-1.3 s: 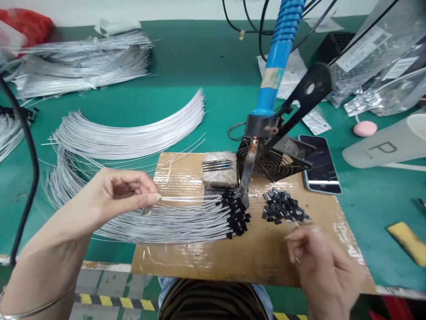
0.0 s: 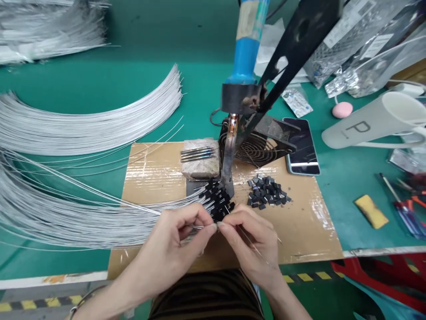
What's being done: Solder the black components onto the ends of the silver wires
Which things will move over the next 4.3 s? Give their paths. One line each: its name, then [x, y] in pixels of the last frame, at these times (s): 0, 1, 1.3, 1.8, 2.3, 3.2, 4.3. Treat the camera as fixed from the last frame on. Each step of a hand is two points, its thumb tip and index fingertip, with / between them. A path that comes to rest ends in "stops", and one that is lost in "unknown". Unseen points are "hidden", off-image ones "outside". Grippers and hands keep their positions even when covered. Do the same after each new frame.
thin solder wire: [256, 249] [259, 239] [259, 238] [260, 238] [260, 238] [261, 238] [263, 240]
left hand: [217, 225]/[211, 239] [212, 218]/[209, 228] [210, 218]/[207, 230] [212, 218]/[211, 232] [212, 217]/[211, 228] [213, 215]/[211, 225] [213, 215]/[213, 223]
right hand: [222, 226]/[222, 236] [221, 220]/[216, 219] [222, 220]/[217, 223] [226, 218]/[221, 228] [226, 215]/[220, 220] [225, 217]/[221, 218] [228, 215]/[223, 219]

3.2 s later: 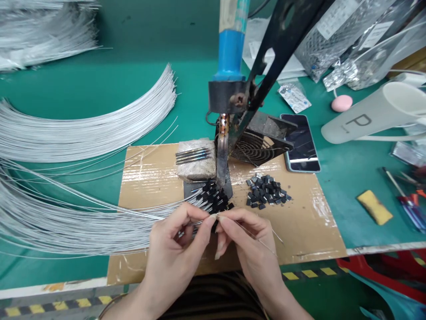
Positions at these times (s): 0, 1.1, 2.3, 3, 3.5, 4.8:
small bunch of silver wires: [103, 202] [103, 203] [105, 205] [106, 204] [109, 199] [110, 191]
thin solder wire: [260, 241] [261, 243] [293, 241] [283, 233] [268, 234] [259, 232]
small black component: hidden hidden [254, 199] [240, 213] [223, 218] [218, 201]
left hand: [210, 218]/[209, 228] [211, 218]/[210, 226] [211, 217]/[213, 222] [209, 215]/[209, 223] [216, 219]/[218, 231] [213, 203]/[213, 210]
right hand: [222, 220]/[218, 220] [225, 218]/[220, 222] [257, 204]/[258, 206] [243, 208]/[242, 209] [228, 213]/[225, 217] [249, 211]/[249, 229]

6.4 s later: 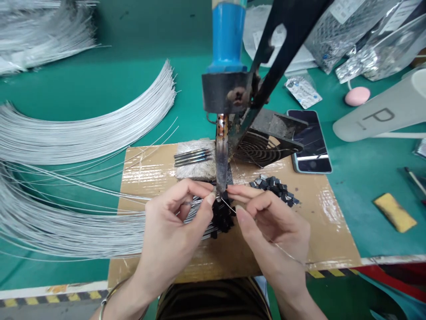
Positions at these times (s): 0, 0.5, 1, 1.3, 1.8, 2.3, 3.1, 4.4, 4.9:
thin solder wire: [265, 236] [265, 237] [265, 239] [264, 242] [263, 243] [262, 244] [260, 243] stops
right hand: [237, 209]/[243, 226] [236, 209]/[243, 226] [236, 209]/[242, 226] [235, 210]/[241, 228] [235, 210]/[242, 227] [234, 210]/[238, 225] [232, 213]/[237, 224] [231, 214]/[234, 223] [231, 213]/[233, 223]

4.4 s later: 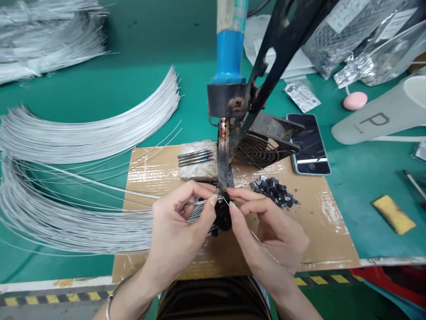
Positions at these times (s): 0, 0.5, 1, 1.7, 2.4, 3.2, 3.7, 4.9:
small bunch of silver wires: [106, 186] [106, 186] [105, 186] [106, 186] [106, 187] [107, 187] [106, 187] [106, 194]
thin solder wire: [258, 240] [257, 240] [257, 240] [257, 240] [257, 240] [257, 239] [257, 238] [292, 223]
small black component: [221, 197] [220, 197] [221, 198] [221, 199] [221, 199] [220, 199] [220, 199] [218, 207]
left hand: [216, 198]/[218, 206] [215, 197]/[217, 204] [215, 199]/[219, 207] [215, 199]/[219, 207] [216, 198]/[220, 206] [216, 199]/[219, 207] [214, 199]/[218, 206] [210, 209]/[213, 218]
right hand: [231, 211]/[235, 219] [231, 211]/[233, 219] [231, 211]/[234, 218] [231, 210]/[233, 216] [231, 210]/[232, 217] [229, 210]/[231, 216] [229, 209]/[230, 214] [306, 210]/[264, 213]

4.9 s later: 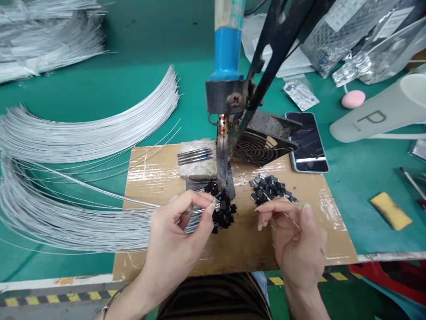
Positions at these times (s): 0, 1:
left hand: [209, 206]/[213, 215] [199, 217]/[210, 216]
right hand: [304, 206]/[263, 210] [298, 205]/[268, 202]

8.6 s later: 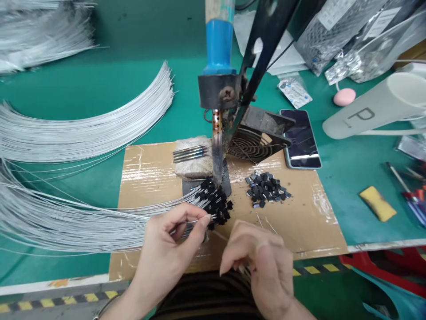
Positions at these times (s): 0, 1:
thin solder wire: [241, 256] [256, 237]
right hand: [249, 241]/[216, 272] [218, 221]/[211, 217]

